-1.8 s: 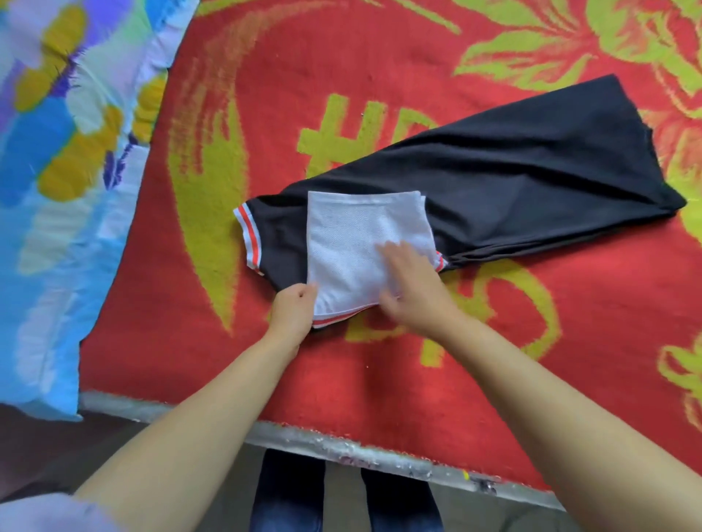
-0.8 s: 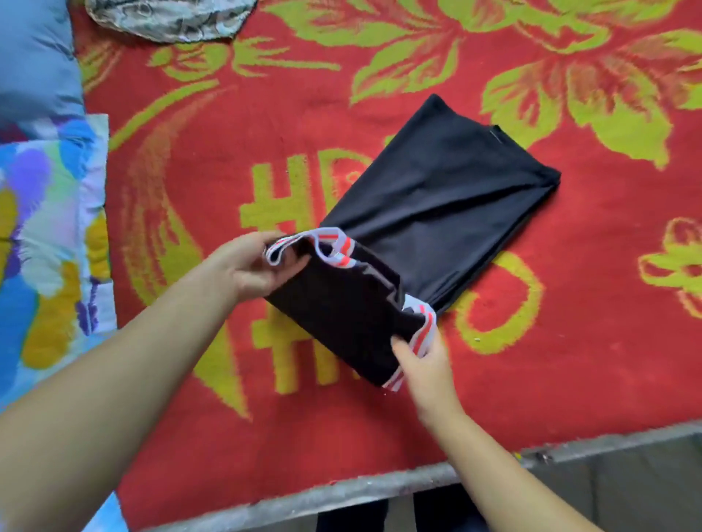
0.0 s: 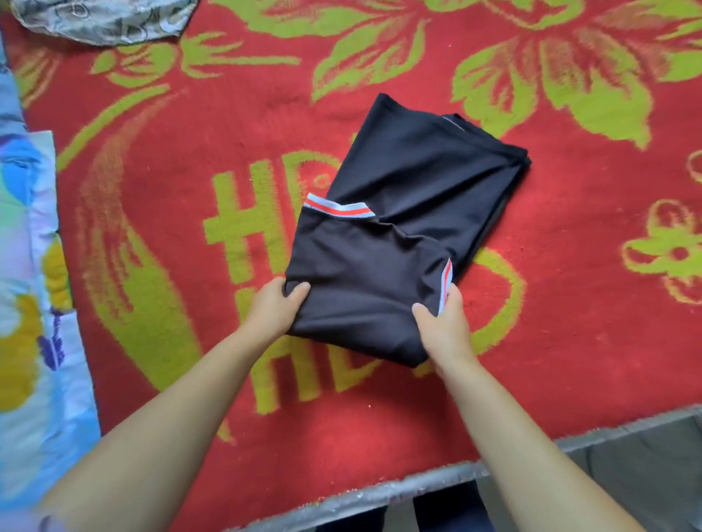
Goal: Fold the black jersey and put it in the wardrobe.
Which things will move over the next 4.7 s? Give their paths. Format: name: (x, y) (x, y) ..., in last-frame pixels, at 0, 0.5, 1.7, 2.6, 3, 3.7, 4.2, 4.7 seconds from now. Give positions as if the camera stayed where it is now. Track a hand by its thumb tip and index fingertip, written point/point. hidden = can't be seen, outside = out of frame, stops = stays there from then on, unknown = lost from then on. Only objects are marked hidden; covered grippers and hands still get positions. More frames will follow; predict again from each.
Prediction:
black jersey with striped trim: (397, 230) (403, 288) (417, 236) (426, 194) (423, 197) hidden hidden hidden
left hand: (304, 283)/(296, 294) (353, 349)/(358, 307) (349, 244)/(348, 246) (414, 263)/(423, 202) (369, 241)/(411, 205) outside unknown
right hand: (415, 308)/(440, 285) (393, 355)/(397, 306) (482, 276)/(482, 264) (424, 257)/(440, 193) (450, 244)/(434, 205) unknown

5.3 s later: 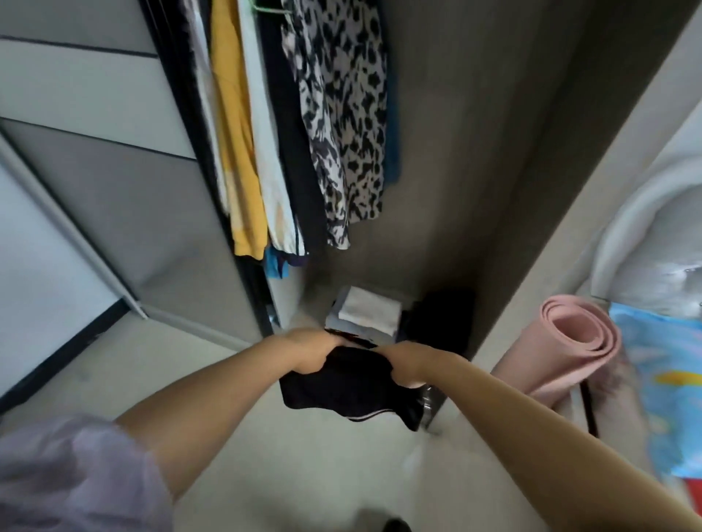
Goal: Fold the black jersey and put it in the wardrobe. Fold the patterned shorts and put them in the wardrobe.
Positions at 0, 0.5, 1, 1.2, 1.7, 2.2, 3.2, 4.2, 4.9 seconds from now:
black jersey with striped trim: (353, 384) (361, 315) (377, 286) (378, 280) (373, 309) (374, 306) (374, 306) hidden hidden
left hand: (324, 350)/(354, 341) (340, 302)/(360, 301) (365, 281)/(380, 275) (363, 286)/(380, 276) (366, 331)/(374, 311) (378, 305)/(377, 298) (390, 235)/(379, 239) outside outside
right hand: (387, 367)/(366, 359) (380, 314)/(368, 311) (393, 289)/(386, 278) (394, 297)/(387, 278) (376, 340)/(377, 315) (382, 310)/(387, 304) (418, 256)/(424, 261) outside outside

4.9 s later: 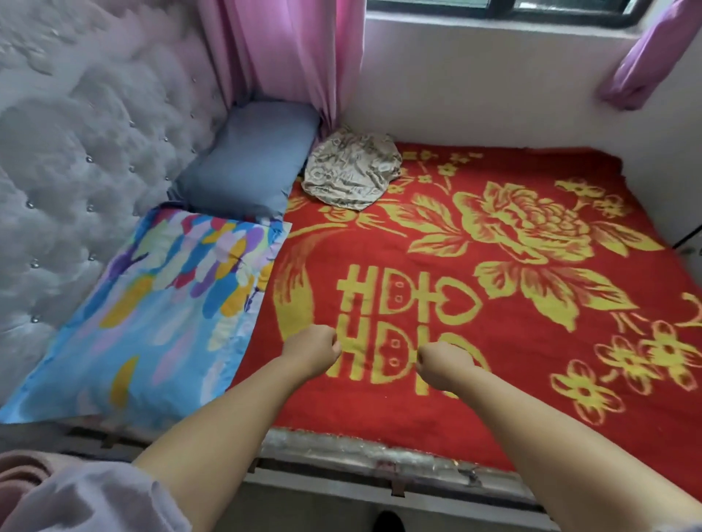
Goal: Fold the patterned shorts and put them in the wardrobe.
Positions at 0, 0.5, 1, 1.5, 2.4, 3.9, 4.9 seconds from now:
beige letter-patterned garment: (351, 169) (351, 169) (351, 169) (351, 169) (354, 183) (413, 231) (593, 267)
left hand: (338, 337)/(328, 348) (327, 251)/(321, 259) (311, 216)/(306, 221) (354, 223)/(351, 223) (357, 216)/(353, 218) (412, 113)/(428, 111) (670, 174)/(634, 94)
right hand: (425, 357)/(433, 370) (390, 259)/(395, 272) (374, 221)/(375, 228) (373, 231)/(377, 229) (377, 238)/(376, 234) (435, 154)/(447, 157) (655, 107)/(642, 114)

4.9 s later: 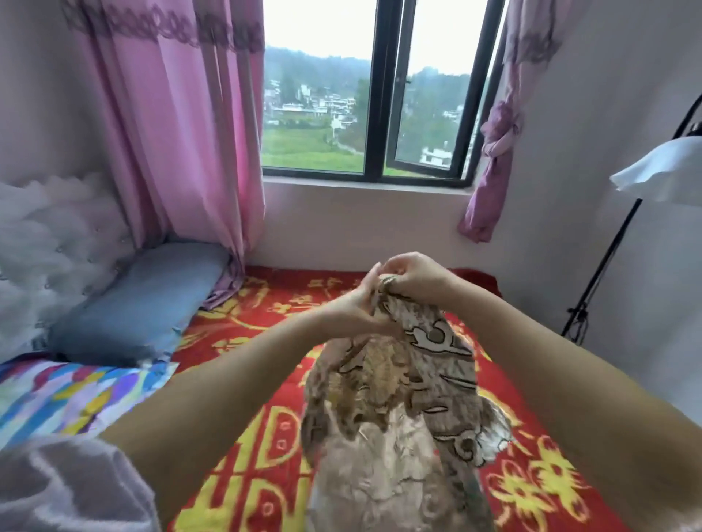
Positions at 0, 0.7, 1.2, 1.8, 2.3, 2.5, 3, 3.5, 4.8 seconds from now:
beige letter-patterned garment: (400, 411) (330, 377) (344, 439) (316, 414) (347, 385) (366, 365) (413, 382) (359, 375) (349, 377)
left hand: (399, 335)/(379, 267) (299, 245)/(278, 229) (356, 319)/(360, 316) (367, 234)/(377, 240) (328, 276)/(322, 267) (324, 267)/(316, 275) (339, 256)/(338, 273) (339, 241)/(353, 246) (355, 221)/(364, 232)
right hand: (382, 280)/(380, 284) (363, 322)/(369, 333) (345, 301)/(347, 320) (353, 304)/(363, 329) (430, 271)/(421, 274) (428, 225)/(413, 219) (477, 238)/(464, 240) (433, 257)/(430, 257) (364, 206)/(360, 224)

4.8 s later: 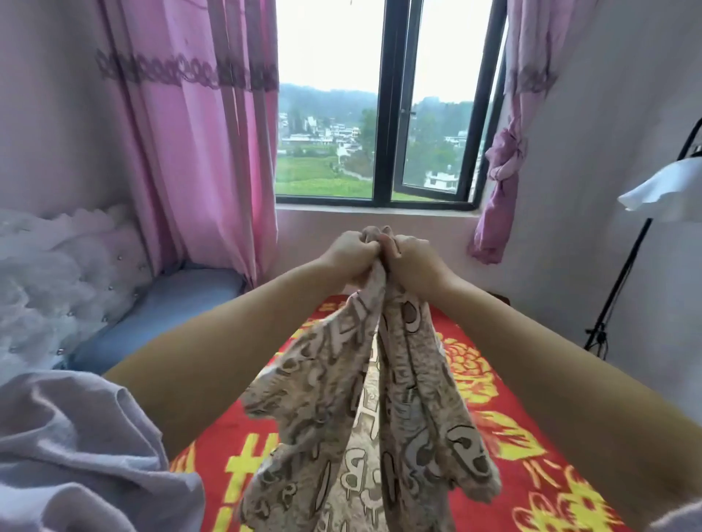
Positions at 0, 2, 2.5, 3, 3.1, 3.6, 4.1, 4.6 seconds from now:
beige letter-patterned garment: (373, 400) (426, 280) (320, 340) (325, 338) (342, 340) (472, 330) (432, 363) (354, 492)
left hand: (374, 247)/(383, 257) (394, 191)/(394, 187) unknown
right hand: (383, 233)/(379, 249) (479, 308)/(472, 276) (376, 358)/(369, 355) (372, 350)/(378, 368) (406, 331)/(414, 359) (558, 298)/(569, 323) (478, 415)/(466, 396) outside

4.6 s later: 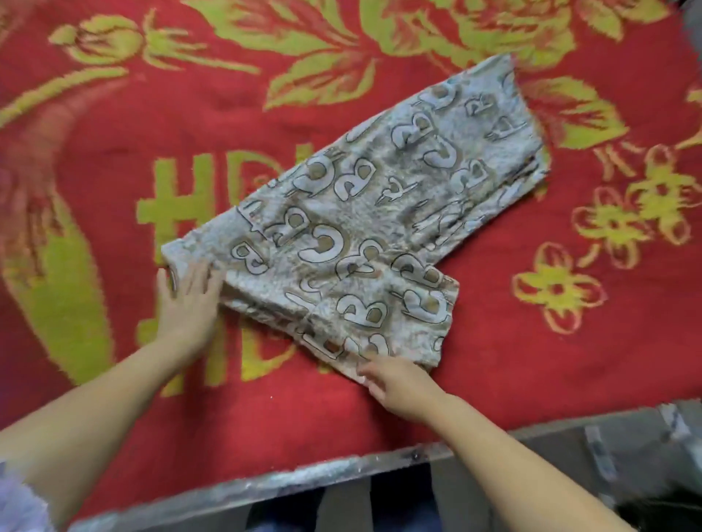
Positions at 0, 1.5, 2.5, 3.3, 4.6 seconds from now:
beige letter-patterned garment: (362, 225) (373, 217) (369, 199) (417, 199) (407, 259)
left hand: (202, 304)/(217, 265) (347, 357)/(354, 342) (216, 261)/(197, 257) (340, 168)/(316, 162) (300, 334)/(353, 329)
right hand: (367, 377)/(360, 368) (423, 314)/(424, 318) (331, 321)/(292, 286) (411, 281)/(419, 287) (434, 385)/(410, 333)

